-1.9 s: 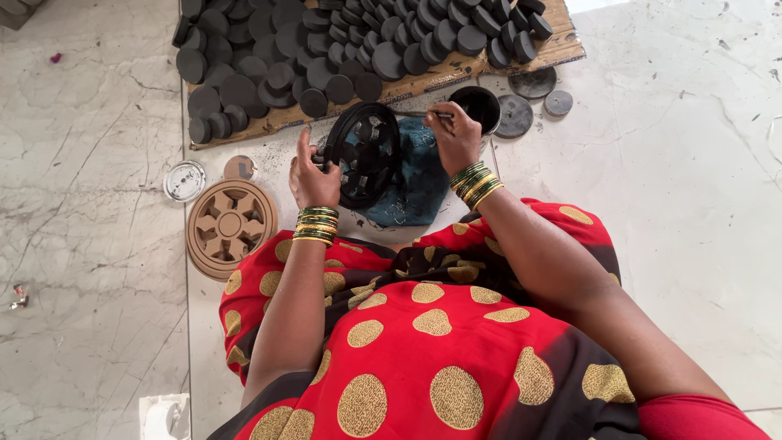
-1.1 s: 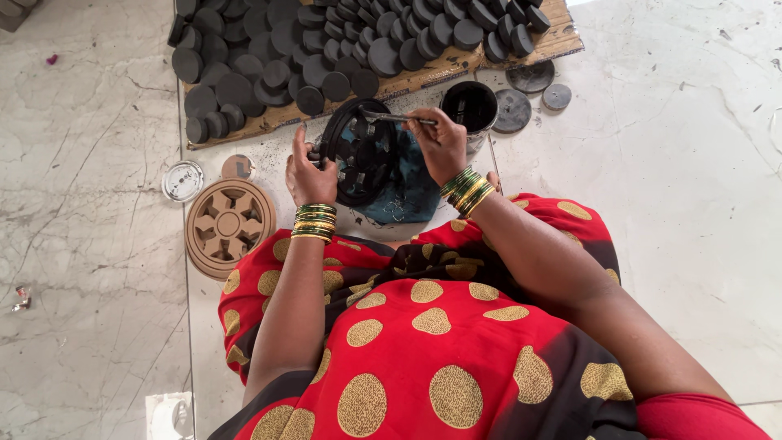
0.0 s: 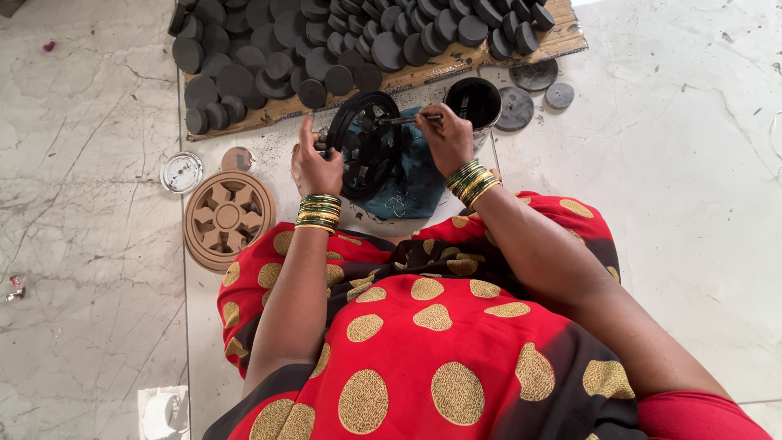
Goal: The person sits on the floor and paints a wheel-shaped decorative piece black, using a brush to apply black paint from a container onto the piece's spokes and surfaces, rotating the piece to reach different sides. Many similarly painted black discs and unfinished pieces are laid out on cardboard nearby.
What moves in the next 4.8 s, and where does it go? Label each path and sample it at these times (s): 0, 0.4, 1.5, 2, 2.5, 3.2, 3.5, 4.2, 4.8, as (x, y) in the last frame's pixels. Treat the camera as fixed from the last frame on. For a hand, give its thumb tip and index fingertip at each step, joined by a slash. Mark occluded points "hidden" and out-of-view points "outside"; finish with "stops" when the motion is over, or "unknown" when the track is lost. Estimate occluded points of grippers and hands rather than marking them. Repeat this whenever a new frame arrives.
thin paintbrush: (407, 120) (412, 123) (409, 154) (395, 164) (404, 156) (408, 132) (403, 144) (407, 117) (412, 132)
right hand: (419, 118)/(421, 114) (431, 128)/(431, 126) (422, 154)/(425, 154) (408, 167)/(414, 166) (416, 158)/(425, 159) (426, 150)/(418, 141) (427, 158)/(415, 151) (432, 141)/(423, 125) (431, 146)/(428, 138)

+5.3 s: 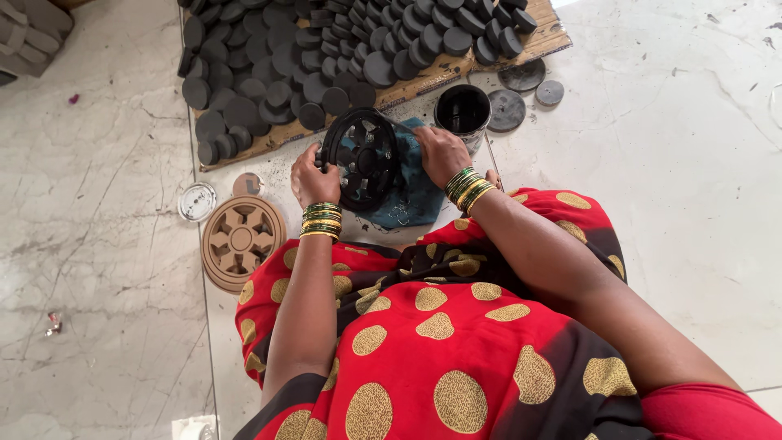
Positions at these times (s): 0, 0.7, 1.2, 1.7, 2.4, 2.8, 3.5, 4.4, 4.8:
thin paintbrush: (403, 126) (380, 140) (374, 138) (368, 148) (373, 183) (373, 184) (391, 180) (398, 175) (383, 172)
left hand: (330, 166)/(318, 146) (330, 167)/(315, 146) (331, 165)/(315, 144) (329, 161)/(316, 140) (330, 143)/(318, 123) (326, 146)/(317, 128) (330, 145)/(319, 127) (332, 147)/(322, 128) (336, 146)/(327, 128)
right hand: (418, 140)/(416, 131) (404, 147)/(397, 140) (408, 149)/(401, 141) (405, 160)/(396, 152) (406, 187)/(393, 182) (408, 193)/(394, 183) (422, 190)/(407, 180) (424, 191)/(413, 178) (415, 190)/(403, 177)

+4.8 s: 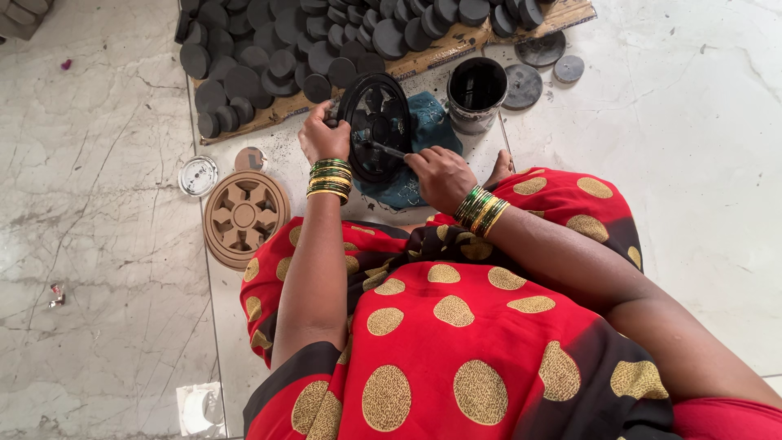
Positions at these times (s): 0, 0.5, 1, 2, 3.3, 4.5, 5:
thin paintbrush: (390, 150) (385, 161) (388, 162) (383, 142) (388, 145) (409, 108) (405, 110)
right hand: (422, 170)/(411, 156) (417, 178)/(403, 167) (417, 177)/(405, 167) (409, 161)/(404, 149) (427, 162)/(410, 150) (440, 123)/(431, 113) (432, 130)/(425, 118)

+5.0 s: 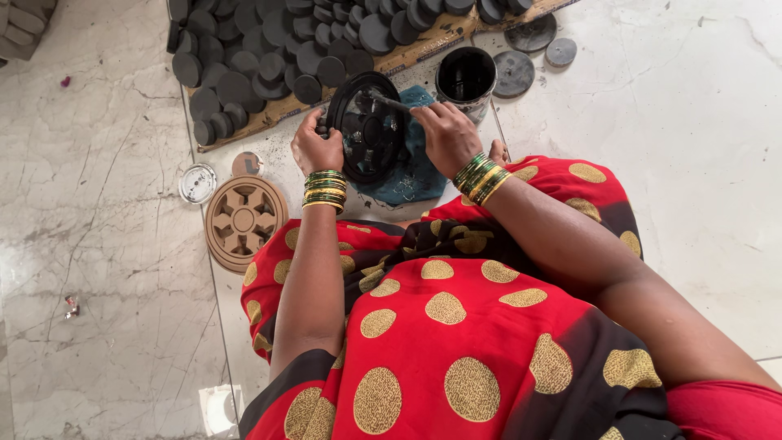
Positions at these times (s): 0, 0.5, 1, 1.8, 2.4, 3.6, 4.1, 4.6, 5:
black spoked decorative wheel: (367, 127) (367, 126) (366, 128) (367, 126) (369, 124) (367, 127) (363, 129) (360, 133) (356, 140)
thin paintbrush: (397, 105) (405, 113) (415, 124) (410, 140) (407, 142) (414, 120) (414, 125) (411, 138) (406, 161)
left hand: (333, 129)/(322, 110) (336, 127)/(325, 108) (333, 131)/(323, 113) (334, 131)/(323, 112) (338, 128)/(326, 110) (333, 132)/(321, 114) (328, 136)/(317, 118) (323, 141)/(311, 123) (316, 154)/(303, 137)
right hand: (426, 124)/(417, 112) (430, 124)/(426, 118) (437, 134)/(429, 124) (435, 148)/(430, 140) (434, 149)/(427, 141) (440, 132)/(434, 126) (438, 133)/(433, 127) (432, 140)/(427, 135) (436, 168)/(427, 164)

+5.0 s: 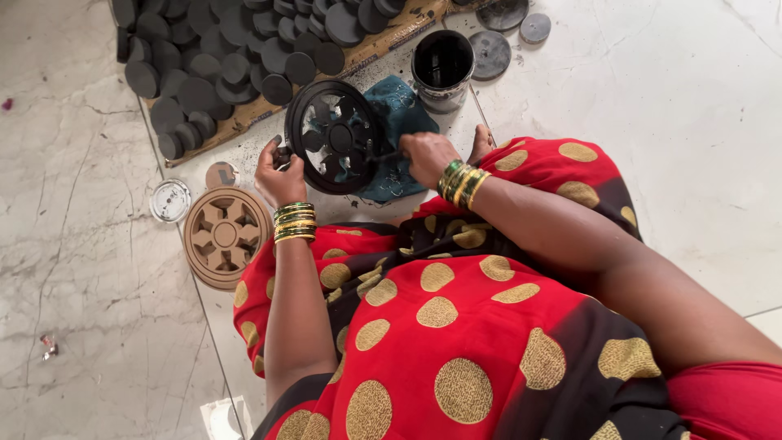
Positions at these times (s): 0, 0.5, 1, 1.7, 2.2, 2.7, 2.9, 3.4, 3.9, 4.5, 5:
black spoked decorative wheel: (334, 137) (343, 135) (347, 132) (347, 133) (348, 134) (353, 131) (354, 131) (357, 130) (357, 129) (356, 129) (361, 124)
thin paintbrush: (389, 154) (409, 142) (412, 141) (407, 131) (401, 111) (368, 88) (357, 83) (367, 94) (398, 79) (397, 82) (358, 113)
left hand: (294, 156)/(278, 140) (300, 146)/(282, 128) (305, 144)/(286, 125) (306, 143)/(288, 126) (305, 143)/(286, 125) (314, 141)/(294, 119) (319, 139)/(299, 117) (325, 136)/(304, 114) (325, 136)/(304, 114) stops
right hand: (420, 158)/(410, 155) (437, 148)/(432, 143) (439, 145)/(435, 144) (434, 135)/(429, 131) (424, 121)/(423, 118) (398, 104)/(386, 91) (402, 105)/(385, 90) (410, 101)/(392, 95) (423, 82)/(417, 77) (425, 83)/(417, 78) (400, 111)/(388, 111)

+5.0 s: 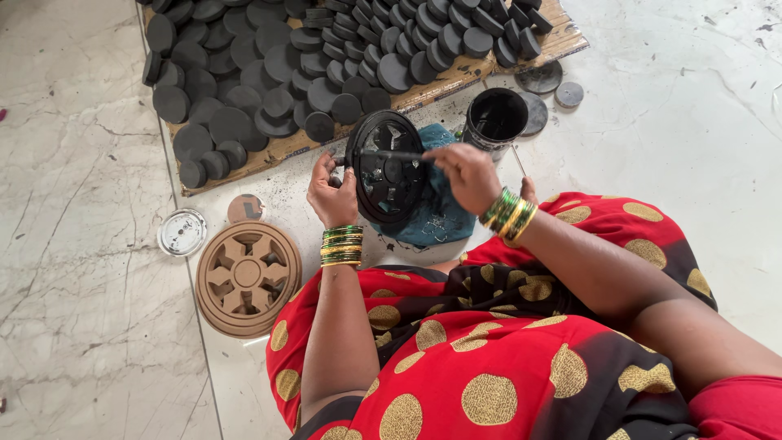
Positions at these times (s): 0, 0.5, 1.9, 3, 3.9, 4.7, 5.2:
thin paintbrush: (396, 155) (398, 151) (405, 217) (433, 206) (430, 211) (464, 156) (457, 125)
left hand: (350, 169)/(330, 151) (347, 171)/(327, 152) (340, 169)/(319, 153) (342, 167)/(320, 150) (343, 168)/(321, 151) (349, 157)/(322, 137) (380, 157)/(383, 124)
right hand: (438, 157)/(426, 156) (437, 156)/(425, 152) (444, 225)/(428, 216) (466, 212)/(459, 205) (464, 226)/(448, 213) (492, 161)/(485, 156) (492, 138)/(483, 131)

